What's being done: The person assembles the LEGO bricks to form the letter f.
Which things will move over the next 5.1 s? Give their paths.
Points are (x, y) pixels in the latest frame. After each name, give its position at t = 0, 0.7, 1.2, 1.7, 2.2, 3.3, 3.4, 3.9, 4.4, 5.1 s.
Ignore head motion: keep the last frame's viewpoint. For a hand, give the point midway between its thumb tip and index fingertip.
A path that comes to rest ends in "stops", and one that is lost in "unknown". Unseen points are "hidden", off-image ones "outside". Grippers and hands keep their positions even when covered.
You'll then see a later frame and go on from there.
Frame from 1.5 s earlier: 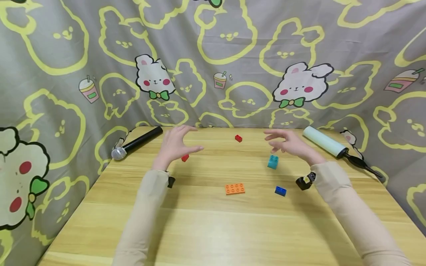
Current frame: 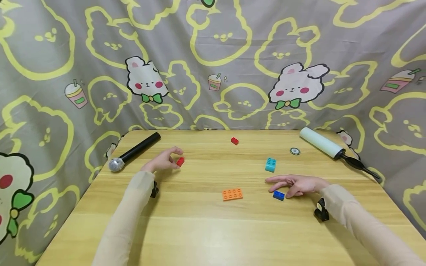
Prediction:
small red brick: (180, 161) (180, 162) (181, 164) (182, 164) (193, 165) (226, 185) (231, 187) (239, 202) (238, 203) (241, 207)
small blue brick: (278, 195) (276, 196) (275, 196) (274, 196) (268, 197) (245, 208) (242, 209) (239, 213) (239, 213) (237, 207)
left hand: (180, 161) (181, 162) (181, 162) (181, 162) (192, 165) (227, 187) (231, 190) (238, 207) (238, 208) (241, 210)
right hand: (278, 189) (276, 190) (275, 191) (275, 189) (270, 190) (246, 200) (243, 201) (240, 202) stops

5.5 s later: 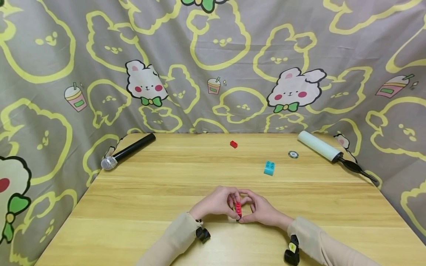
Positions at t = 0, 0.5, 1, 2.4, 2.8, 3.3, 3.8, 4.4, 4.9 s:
left hand: (239, 213) (240, 212) (239, 214) (240, 214) (240, 215) (240, 218) (237, 212) (227, 204) (225, 204)

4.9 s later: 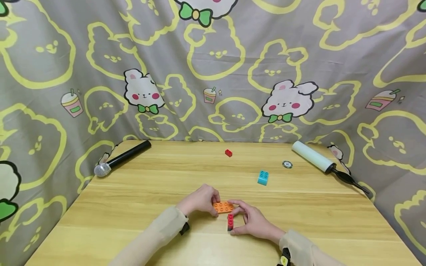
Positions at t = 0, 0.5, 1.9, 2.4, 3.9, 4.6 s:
flat orange brick: (224, 207) (220, 204) (234, 216) stops
left hand: (218, 212) (215, 209) (227, 219) (228, 222) (232, 222) (233, 222)

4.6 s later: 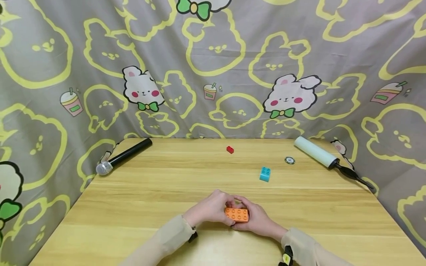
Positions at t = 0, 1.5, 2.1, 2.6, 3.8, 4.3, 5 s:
left hand: (235, 220) (233, 222) (227, 174) (228, 157) (232, 153) (233, 157) (236, 154)

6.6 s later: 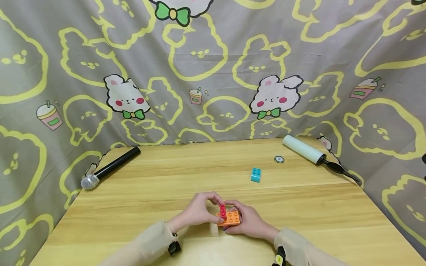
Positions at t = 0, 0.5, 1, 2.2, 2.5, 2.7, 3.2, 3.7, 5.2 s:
small blue brick: hidden hidden hidden hidden hidden hidden (222, 225) (216, 212) (216, 211)
flat orange brick: (228, 218) (228, 218) (228, 218) (228, 218) (228, 218) (228, 219) (224, 213) (219, 201) (218, 201)
small red brick: (222, 212) (224, 213) (223, 214) (225, 215) (224, 216) (225, 217) (221, 212) (215, 200) (215, 199)
left hand: (224, 215) (225, 217) (224, 220) (225, 220) (225, 221) (226, 223) (223, 218) (218, 205) (217, 204)
right hand: (224, 219) (224, 219) (224, 219) (224, 219) (224, 219) (224, 220) (224, 219) (226, 215) (257, 173)

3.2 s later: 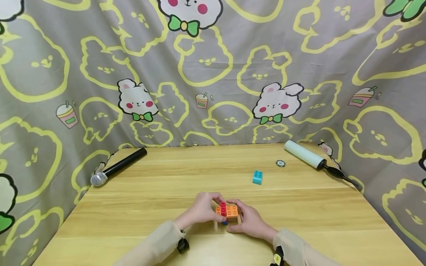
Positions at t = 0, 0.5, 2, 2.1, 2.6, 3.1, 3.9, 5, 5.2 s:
small blue brick: (224, 222) (219, 210) stops
flat orange brick: (227, 211) (222, 200) (221, 199) (221, 199) (221, 199) (221, 199) (220, 201) (215, 199) (215, 199)
small red brick: (224, 210) (219, 198) (219, 197) (219, 198) (218, 197) (218, 197) (218, 197) (218, 201) (218, 201)
teal curved brick: (258, 177) (258, 177) (256, 175) (256, 174) (255, 176) (254, 176) (226, 190) (222, 192) (222, 192)
left hand: (226, 215) (221, 203) stops
right hand: (226, 217) (228, 214) (258, 175) (258, 174) (258, 175) (257, 174) (225, 191) (219, 195) (220, 195)

